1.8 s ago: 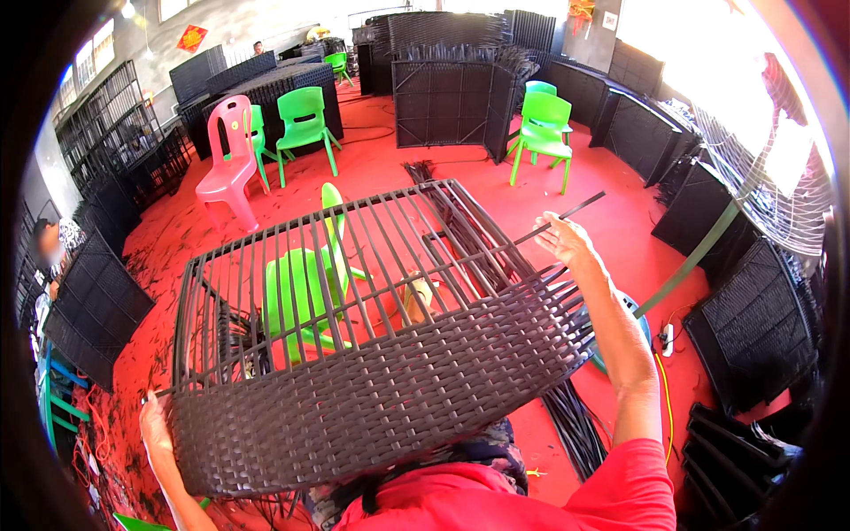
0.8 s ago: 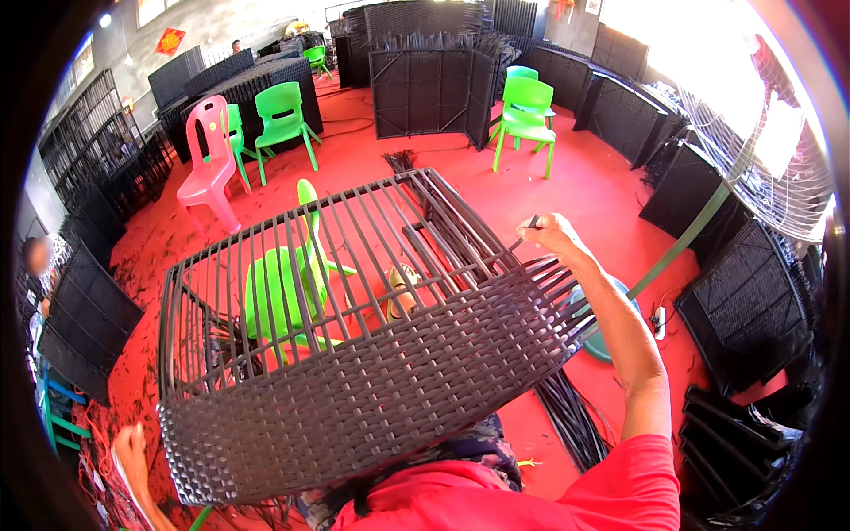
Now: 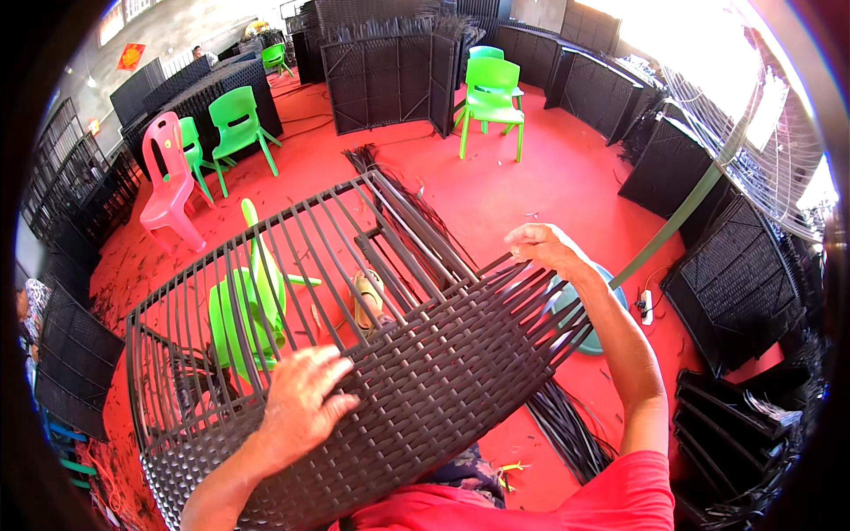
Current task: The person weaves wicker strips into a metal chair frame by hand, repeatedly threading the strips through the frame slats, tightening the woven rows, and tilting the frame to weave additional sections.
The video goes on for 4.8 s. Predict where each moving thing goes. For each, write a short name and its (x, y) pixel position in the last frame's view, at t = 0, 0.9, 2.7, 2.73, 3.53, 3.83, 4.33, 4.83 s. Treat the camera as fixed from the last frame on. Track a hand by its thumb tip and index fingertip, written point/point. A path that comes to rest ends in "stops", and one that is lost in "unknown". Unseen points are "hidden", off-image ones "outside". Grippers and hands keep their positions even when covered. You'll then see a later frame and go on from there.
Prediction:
metal chair frame with partly woven wicker: (348, 352) (351, 353) (271, 398) (270, 400) (286, 390) (309, 386) (350, 366) (404, 334)
left hand: (354, 398)/(343, 360) (381, 420)/(360, 361) (221, 450)/(194, 425) (222, 452)/(196, 427) (168, 450)/(151, 435) (169, 457)/(152, 438) (366, 521)/(338, 465) (402, 510)/(400, 459)
right hand: (515, 248)/(509, 239) (538, 227)/(530, 231) (429, 334)/(416, 305) (430, 333)/(416, 305) (420, 341)/(409, 308) (430, 423)/(427, 371) (449, 470)/(454, 434) (499, 432)/(507, 422)

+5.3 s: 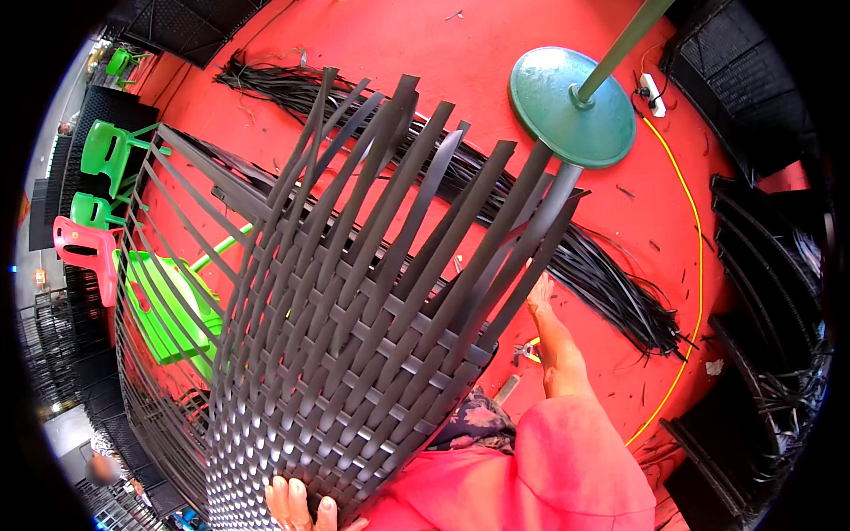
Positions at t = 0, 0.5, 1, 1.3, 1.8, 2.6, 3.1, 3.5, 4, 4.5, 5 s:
metal chair frame with partly woven wicker: (272, 299) (268, 301) (256, 303) (259, 277) (273, 249) (292, 286) stops
dark wicker strip: hidden hidden (503, 281) (498, 262) (488, 333) (407, 483) (394, 458) (408, 439) (387, 519) (382, 523) outside
left hand: (365, 521)/(327, 494) (365, 520)/(328, 495) (367, 516)/(327, 489) (364, 501)/(326, 476) (359, 496)/(332, 480) (383, 514)/(386, 514) outside outside outside outside outside
right hand: (521, 282)/(529, 258) (522, 272)/(529, 251) (510, 285)/(511, 283) (517, 274)/(520, 271) (487, 344)/(479, 333) (433, 453)/(426, 441) (496, 348)/(501, 339) (524, 317)/(532, 315) (422, 501)/(400, 486) (390, 504)/(387, 495) (366, 523)/(376, 518)

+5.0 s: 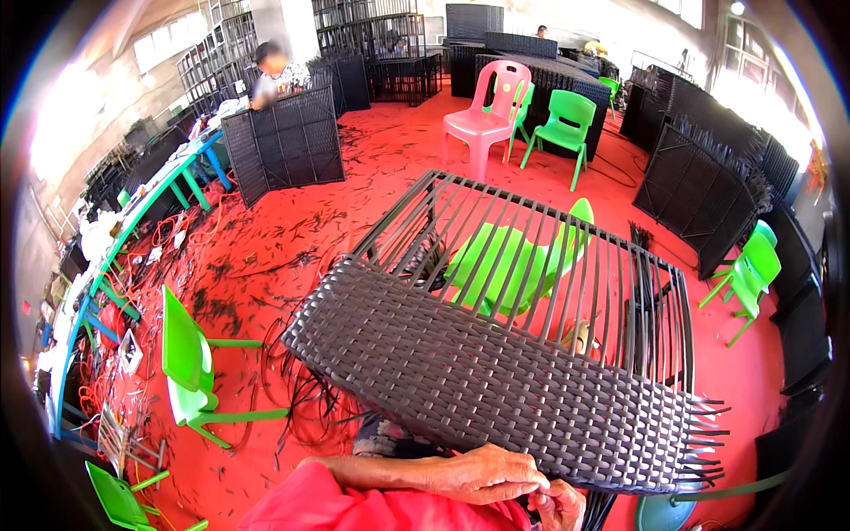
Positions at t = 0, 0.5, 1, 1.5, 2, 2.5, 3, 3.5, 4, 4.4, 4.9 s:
dark wicker strip: (543, 491) (548, 489) (572, 440) (686, 399) (697, 373) (679, 375) (663, 359) (656, 362) (641, 354) (634, 347) (667, 366)
left hand: (530, 490)/(550, 482) (528, 480)/(545, 469) (490, 452)/(506, 436) (616, 392)/(620, 384) (672, 369)/(670, 360) (669, 369)/(672, 356) (659, 351)/(650, 350) (647, 357)/(642, 347) (625, 348)/(624, 343) (629, 339)/(622, 330) (601, 339)/(600, 334)
right hand: (543, 493)/(537, 498) (563, 497)/(556, 491) (587, 452)/(593, 442) (751, 405)/(752, 405) (712, 374)/(716, 378) (694, 374)/(693, 377) (673, 363)/(670, 371) (668, 364)/(664, 364) (654, 355)/(656, 368) (643, 344)/(637, 341) (625, 347)/(622, 353)

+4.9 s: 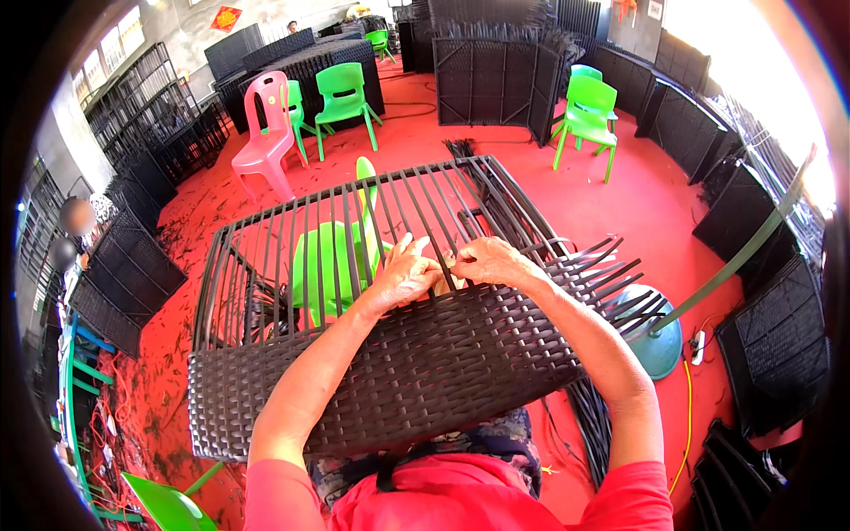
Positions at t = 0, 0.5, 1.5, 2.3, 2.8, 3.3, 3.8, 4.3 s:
dark wicker strip: (525, 250) (508, 258) (502, 258) (397, 281) (397, 286) (354, 288) (357, 296) (322, 296)
left hand: (439, 271)/(439, 266) (407, 268)/(404, 267) (398, 270)/(396, 262) (374, 284)/(372, 278) (380, 291)/(384, 284) (343, 283)/(343, 284) (348, 301)/(349, 294) (306, 293)/(309, 294)
right hand: (462, 264)/(469, 269) (428, 262)/(432, 269) (419, 246)/(419, 240) (394, 273)/(413, 278) (405, 275)/(413, 274) (358, 282)/(365, 286) (362, 289)/(372, 287) (326, 286)/(338, 294)

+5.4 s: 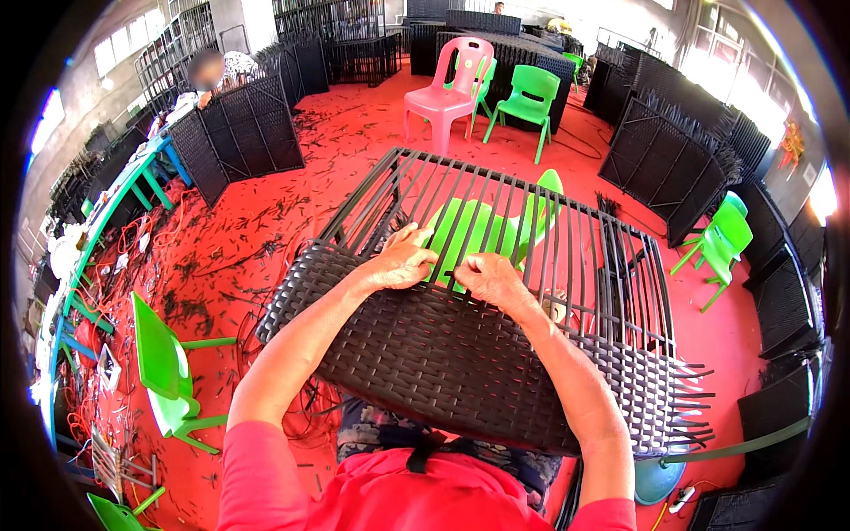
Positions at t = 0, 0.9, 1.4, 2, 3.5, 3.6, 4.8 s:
dark wicker strip: (446, 272) (418, 262) (404, 249) (412, 254) (361, 238) (361, 239) (332, 224)
left hand: (430, 266)/(436, 261) (399, 248)/(400, 243) (381, 224)/(378, 226) (368, 220)/(361, 225) (340, 229)/(345, 226) (340, 233)/(345, 228) (315, 211)/(322, 213)
right hand: (458, 264)/(469, 277) (430, 249)/(440, 259) (417, 238)/(416, 234) (437, 202)/(426, 203) (368, 234)/(373, 244) (369, 235)/(376, 244) (338, 224)/(350, 235)

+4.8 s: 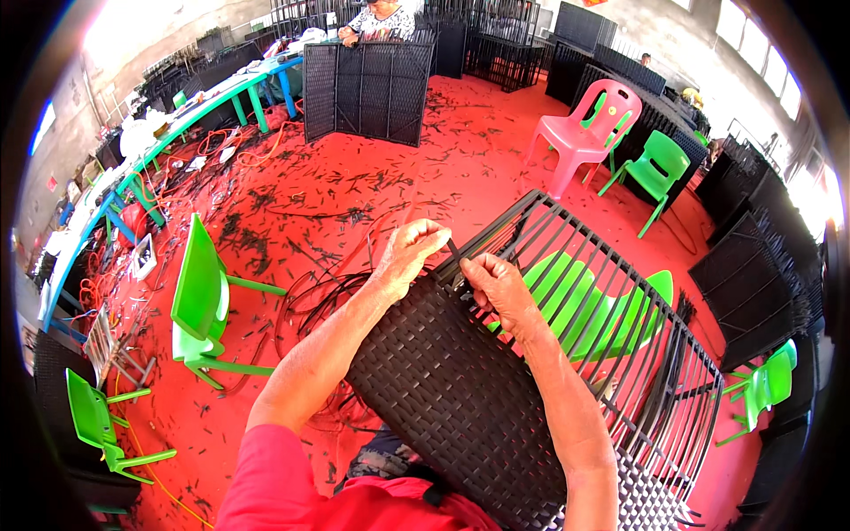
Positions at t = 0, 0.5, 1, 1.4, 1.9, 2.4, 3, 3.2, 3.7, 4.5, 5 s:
dark wicker strip: (456, 252) (452, 272) (444, 261) (425, 258) (411, 262) (563, 339) (543, 303) (592, 346) (595, 353) (583, 341) (639, 382)
left hand: (442, 229)/(446, 233) (438, 251)/(443, 248) (414, 219)/(411, 226) (269, 141)/(274, 153) (207, 39)/(284, 20) (432, 266)/(442, 249) (260, 168)/(272, 167) (216, 162)/(223, 154) (148, 201)/(151, 185) (439, 247)/(434, 246) (420, 244)/(408, 243)
right hand: (464, 258)/(471, 274) (462, 269)/(471, 282) (477, 258)/(472, 267) (531, 320)/(529, 311) (403, 245)/(420, 244) (185, 334)/(199, 330) (613, 359)/(616, 339) (702, 403)/(705, 400) (712, 414)/(709, 414) (715, 445)/(712, 443) (719, 456)/(714, 457)

